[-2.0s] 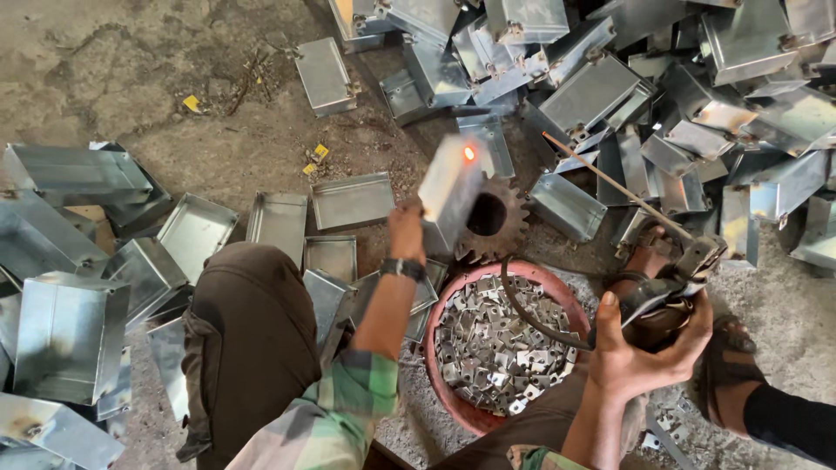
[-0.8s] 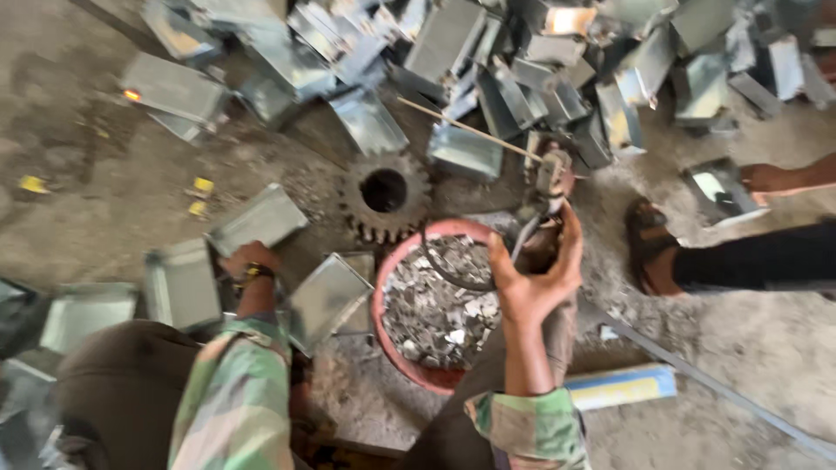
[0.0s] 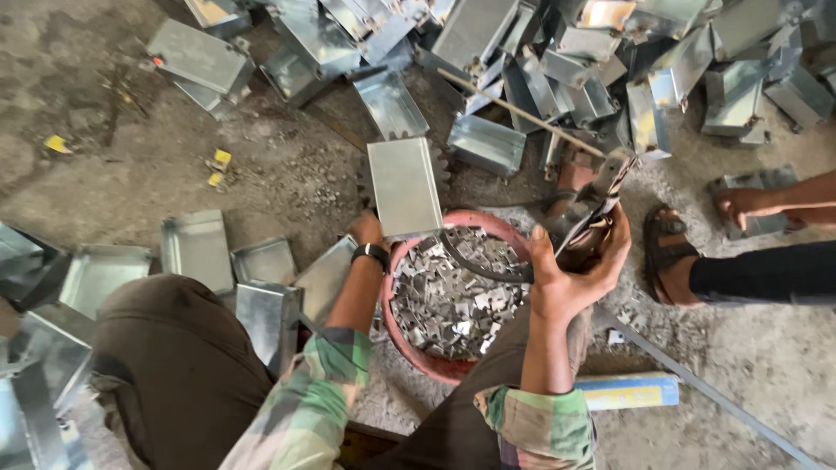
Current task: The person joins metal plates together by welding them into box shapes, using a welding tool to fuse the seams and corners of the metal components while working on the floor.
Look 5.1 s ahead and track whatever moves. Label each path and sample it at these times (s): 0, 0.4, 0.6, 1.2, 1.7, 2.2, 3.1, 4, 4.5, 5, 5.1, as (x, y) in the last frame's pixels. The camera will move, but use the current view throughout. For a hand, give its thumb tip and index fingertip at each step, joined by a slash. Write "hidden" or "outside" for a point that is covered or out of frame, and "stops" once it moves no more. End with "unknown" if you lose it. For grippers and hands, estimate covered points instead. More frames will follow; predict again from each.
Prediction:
welding electrode holder with rod: (590, 206) (593, 195) (586, 195) (564, 191) (527, 188) (512, 188) (497, 188) (499, 197) (494, 195) (531, 191) (524, 191)
small metal tab with hole: hidden hidden hidden (357, 229) (369, 154) stops
left hand: (378, 205)/(385, 209) (384, 240)/(383, 241) (435, 295)/(428, 279) (362, 229)/(346, 225) (363, 149)/(349, 141) (366, 158)/(365, 163) stops
right hand: (538, 227)/(615, 202) (537, 225)/(618, 200) (532, 226)/(611, 198) (516, 224)/(585, 192) (490, 229)/(544, 191) (480, 233)/(532, 189) (466, 231)/(517, 189) (466, 237)/(516, 198) (465, 238)/(513, 198) (501, 225)/(551, 196) (492, 230)/(539, 197)

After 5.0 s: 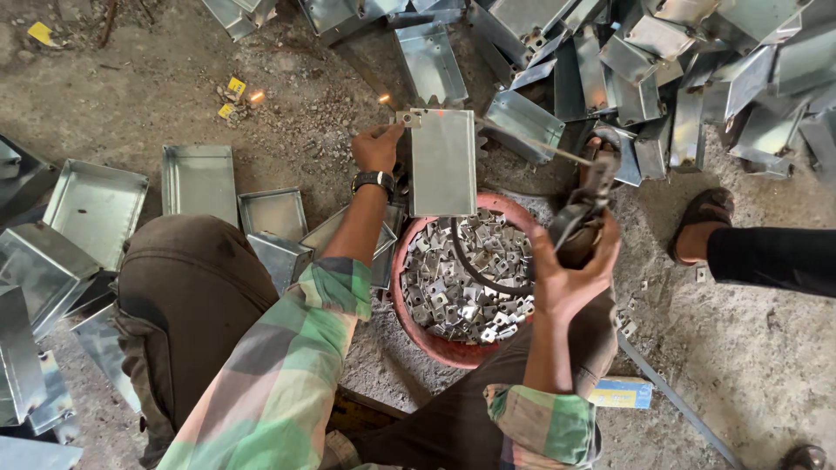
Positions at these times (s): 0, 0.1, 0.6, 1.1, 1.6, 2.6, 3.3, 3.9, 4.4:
welding electrode holder with rod: (585, 200) (580, 200) (558, 195) (571, 214) (565, 193) (558, 187) (563, 191) (514, 190) (510, 194)
small metal tab with hole: (408, 119) (409, 120) (409, 118) (409, 117) (409, 115) (409, 113) (403, 112) (475, 203) (475, 203)
left hand: (399, 125)/(393, 130) (401, 125)/(393, 130) (400, 124)/(394, 129) (401, 124)/(393, 129) (401, 121)/(391, 130) (398, 123)/(396, 123) (395, 123)/(394, 130) (342, 106)/(334, 104) (325, 103)/(317, 94)
right hand: (545, 228)/(604, 210) (535, 232)/(593, 209) (516, 231)/(582, 196) (557, 223)/(586, 208) (524, 228)/(583, 198) (521, 226)/(582, 195) (520, 222)/(579, 196) (483, 237)/(540, 192) (478, 240)/(537, 194)

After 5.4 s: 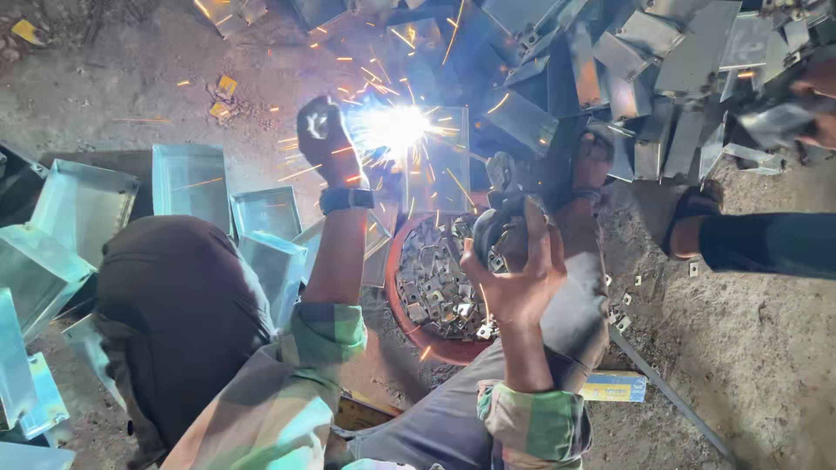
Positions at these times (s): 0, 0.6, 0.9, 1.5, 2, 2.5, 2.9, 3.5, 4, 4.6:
welding electrode holder with rod: (503, 198) (687, 241) (736, 288) (654, 247) (637, 235) (637, 230) (629, 228) (626, 216) (611, 217) (611, 222)
small metal tab with hole: hidden hidden hidden hidden (400, 280) (407, 277) (424, 290) (448, 309) (415, 269) (372, 217)
left hand: (335, 105)/(327, 97) (478, 110)/(474, 94) (492, 82)/(486, 66) (428, 311)/(406, 285) (405, 278)/(403, 276) (401, 273)/(399, 273) (389, 311)/(379, 305) (450, 314)/(446, 306) (411, 313)/(411, 308) (371, 214)/(370, 217)
right hand: (475, 244)/(528, 202) (633, 247)/(709, 253) (700, 270)/(768, 290) (594, 254)/(675, 258) (573, 250)/(654, 247) (573, 249)/(653, 243) (569, 250)/(650, 239) (565, 247)/(640, 230) (553, 247)/(627, 225) (564, 254)/(626, 230)

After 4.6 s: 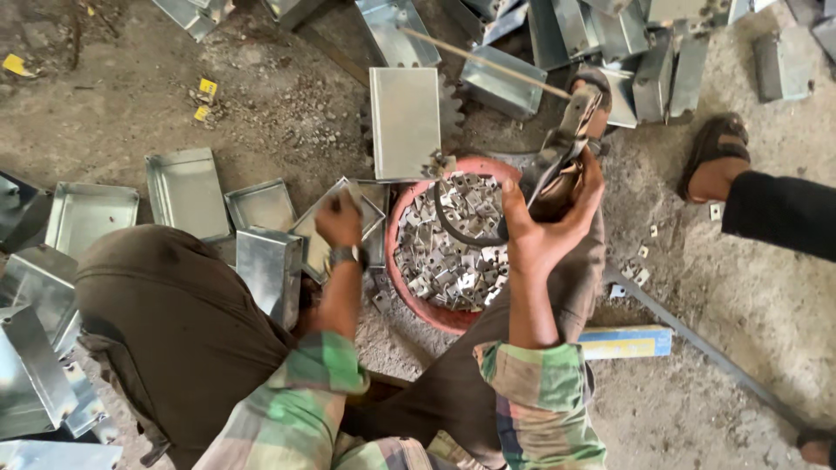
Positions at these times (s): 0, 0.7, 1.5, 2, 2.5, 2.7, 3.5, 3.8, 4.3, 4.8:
welding electrode holder with rod: (562, 144) (492, 126) (514, 122) (506, 123) (499, 129) (496, 127) (484, 134) (485, 134) (489, 134) (475, 148)
small metal tab with hole: (350, 192) (377, 80) (371, 88) (359, 89) (365, 79) stops
left hand: (349, 189)/(349, 192) (371, 87)/(369, 96) (365, 94)/(362, 90) (362, 90)/(360, 91) (360, 85)/(357, 91) (358, 80)/(358, 86) (365, 92)/(365, 94) (364, 90)/(364, 92) (360, 87)/(356, 84) (358, 85)/(354, 94)
right hand: (519, 187)/(580, 150) (452, 176)/(513, 130) (470, 166)/(537, 126) (462, 171)/(527, 129) (458, 176)/(520, 132) (456, 177)/(516, 133) (447, 176)/(507, 129) (450, 174)/(505, 129) (449, 182)/(510, 136) (446, 194)/(497, 148)

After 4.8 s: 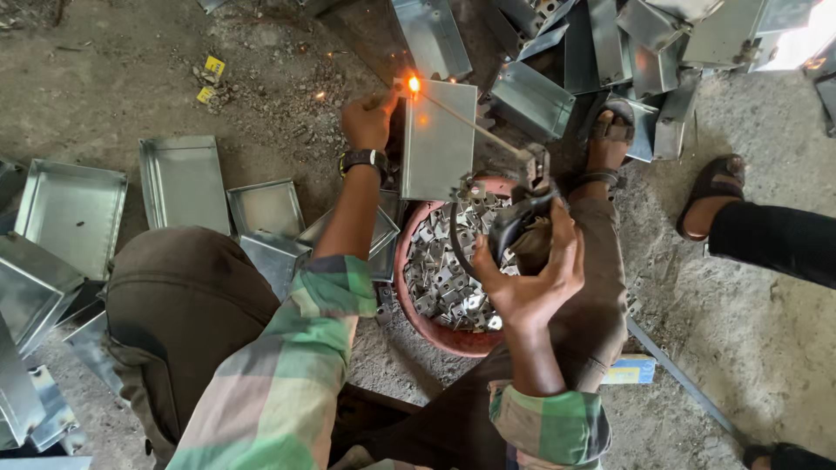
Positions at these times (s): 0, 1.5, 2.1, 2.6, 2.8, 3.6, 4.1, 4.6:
welding electrode holder with rod: (532, 193) (526, 187) (626, 203) (629, 208) (638, 213) (658, 231) (671, 244) (657, 237)
galvanized metal box: (439, 141) (439, 141) (427, 150) outside outside outside outside hidden
galvanized metal box: (380, 231) (380, 231) (380, 231) (380, 231) (380, 231) (374, 261) (457, 188) (438, 154)
left hand: (392, 90)/(385, 99) (334, 78)/(325, 73) (385, 174)/(400, 175) outside (340, 10)/(293, 14) (350, 250)/(340, 251) (390, 180)/(403, 173) (393, 170)/(406, 165)
right hand: (491, 233)/(558, 199) (481, 227)/(550, 188) (564, 224)/(641, 211) (568, 229)/(646, 215) (575, 235)/(653, 221) (595, 248)/(680, 236) (608, 257)/(688, 249) (601, 250)/(678, 242)

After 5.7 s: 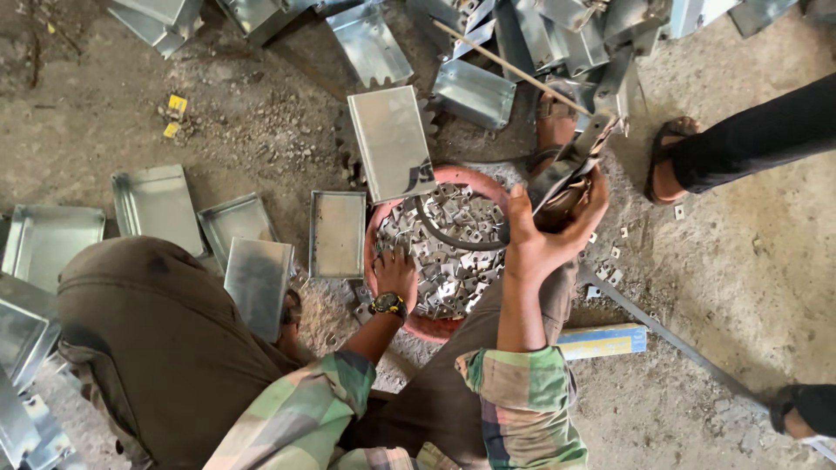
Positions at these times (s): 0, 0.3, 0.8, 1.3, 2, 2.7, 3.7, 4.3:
welding electrode holder with rod: (572, 163) (569, 167) (563, 163) (551, 161) (509, 147) (474, 143) (470, 139) (464, 139)
small metal tab with hole: hidden hidden hidden (420, 264) (371, 112) (354, 109) (363, 111) (364, 108)
left hand: (410, 271)/(407, 263) (404, 267)/(403, 261) (421, 272)/(410, 258) (409, 273)/(414, 263) (357, 106)/(348, 98) (344, 114)/(341, 122) stops
right hand: (519, 193)/(594, 170) (517, 194)/(588, 173) (512, 191)/(586, 166) (504, 192)/(572, 164) (473, 188)/(532, 147) (441, 188)/(493, 143) (439, 185)/(488, 138) (434, 186)/(483, 139)

